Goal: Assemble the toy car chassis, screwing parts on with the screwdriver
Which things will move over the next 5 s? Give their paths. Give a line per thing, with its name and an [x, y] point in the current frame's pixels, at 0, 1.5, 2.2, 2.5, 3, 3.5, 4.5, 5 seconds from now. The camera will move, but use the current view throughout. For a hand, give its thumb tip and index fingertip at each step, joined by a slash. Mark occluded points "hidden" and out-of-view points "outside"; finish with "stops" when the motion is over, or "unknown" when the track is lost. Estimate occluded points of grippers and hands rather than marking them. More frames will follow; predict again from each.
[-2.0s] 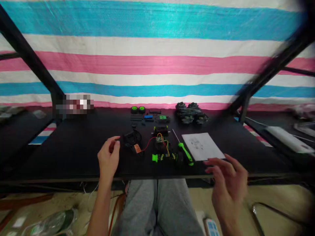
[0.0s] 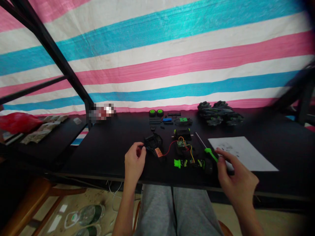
green and black screwdriver: [209, 151] [209, 151] [209, 151] [209, 151] [209, 151] [209, 151] [213, 151] [223, 151]
left hand: [143, 148]/[144, 146] [100, 120]/[91, 114] [99, 121]/[93, 114] [97, 122]/[93, 115] [148, 137]/[144, 130] [142, 158]/[142, 156] [191, 167]/[186, 160] [190, 166]/[184, 161]
right hand: [220, 158]/[218, 151] [223, 157]/[221, 150] [224, 157]/[224, 152] [225, 157]/[227, 152] [219, 158]/[217, 156] [216, 157]/[215, 155] [217, 160]/[217, 153] [230, 164]/[235, 158]

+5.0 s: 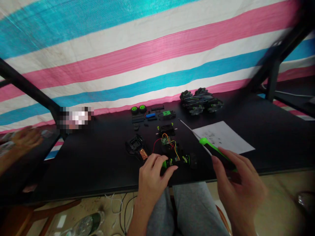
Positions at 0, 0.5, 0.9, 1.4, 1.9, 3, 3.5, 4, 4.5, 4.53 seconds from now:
green and black screwdriver: [206, 144] [218, 122] [205, 111] [191, 115] [186, 120] [182, 124] [186, 125] [181, 128] [183, 125] [183, 125]
left hand: [175, 165]/[169, 161] [169, 163]/[169, 159] [163, 140]/[163, 140] [173, 146]/[176, 138] [172, 146]/[179, 142] [171, 147]/[178, 143] [174, 149]/[178, 142] [176, 152]/[179, 141] [175, 152]/[175, 134] [175, 152]/[175, 134]
right hand: [213, 157]/[217, 149] [228, 126]/[248, 113] [212, 98]/[221, 78] [193, 105]/[195, 88] [186, 113]/[187, 96] [178, 124]/[177, 104] [183, 123]/[181, 103] [185, 128]/[186, 102] [189, 117]/[185, 103] [190, 117]/[185, 102]

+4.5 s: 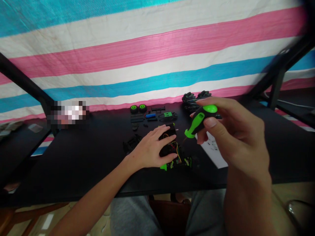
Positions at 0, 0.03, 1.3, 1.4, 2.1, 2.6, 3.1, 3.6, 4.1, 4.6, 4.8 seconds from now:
left hand: [175, 157]/[177, 138] [175, 157]/[177, 138] [176, 157]/[176, 138] [176, 157]/[177, 138] [176, 157]/[179, 141] [176, 157]/[179, 130] [176, 156]/[178, 128] [177, 157]/[177, 130] [177, 158]/[177, 132] stops
right hand: [200, 121]/[196, 104] [200, 121]/[196, 103] [200, 123]/[194, 110] [200, 123]/[196, 113] [203, 125]/[196, 107] [202, 120]/[192, 106] [194, 123]/[191, 110] [196, 123]/[196, 109] [198, 123]/[201, 105] [197, 129]/[188, 111] [199, 121]/[189, 106]

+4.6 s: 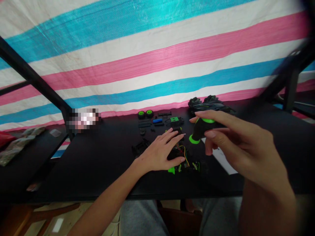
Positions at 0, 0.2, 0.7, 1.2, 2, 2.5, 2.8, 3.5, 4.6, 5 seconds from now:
left hand: [185, 162]/[185, 136] [185, 161]/[185, 137] [185, 161]/[186, 138] [184, 162]/[186, 138] [185, 162]/[184, 138] [185, 162]/[185, 139] [185, 162]/[185, 139] [185, 162]/[184, 138] [179, 151]/[181, 139] [184, 159]/[185, 140]
right hand: [203, 132]/[193, 116] [204, 126]/[194, 111] [201, 125]/[196, 108] [198, 126]/[198, 107] [200, 129]/[192, 111] [200, 126]/[199, 110] [204, 124]/[200, 108] [202, 127]/[198, 112] [203, 126]/[197, 109] [196, 126]/[199, 108]

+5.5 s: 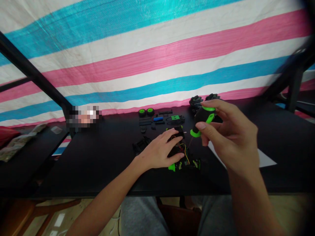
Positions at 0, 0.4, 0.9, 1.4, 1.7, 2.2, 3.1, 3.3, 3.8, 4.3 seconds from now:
left hand: [184, 157]/[184, 140] [184, 157]/[184, 140] [184, 156]/[184, 140] [184, 157]/[184, 139] [184, 157]/[184, 140] [184, 156]/[184, 140] [183, 159]/[180, 133] [183, 157]/[179, 132] [183, 157]/[180, 132] [183, 157]/[182, 134]
right hand: [195, 124]/[199, 105] [196, 127]/[202, 104] [201, 125]/[202, 103] [196, 126]/[200, 105] [199, 124]/[201, 102] [197, 123]/[202, 104] [203, 122]/[204, 103] [204, 121]/[205, 101] [206, 121]/[204, 101] [204, 122]/[204, 103]

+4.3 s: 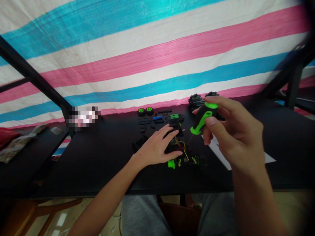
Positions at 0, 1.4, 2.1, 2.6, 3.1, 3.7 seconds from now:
green and black screwdriver: [197, 127] [197, 131] [202, 136] stops
left hand: [183, 156]/[181, 132] [184, 157]/[181, 133] [186, 150]/[184, 129] [183, 146]/[185, 129] [185, 147]/[185, 128] [186, 147]/[183, 127]
right hand: [202, 120]/[202, 101] [200, 122]/[204, 102] [207, 121]/[210, 105] [209, 120]/[206, 105] [211, 120]/[206, 103] [219, 119]/[209, 102]

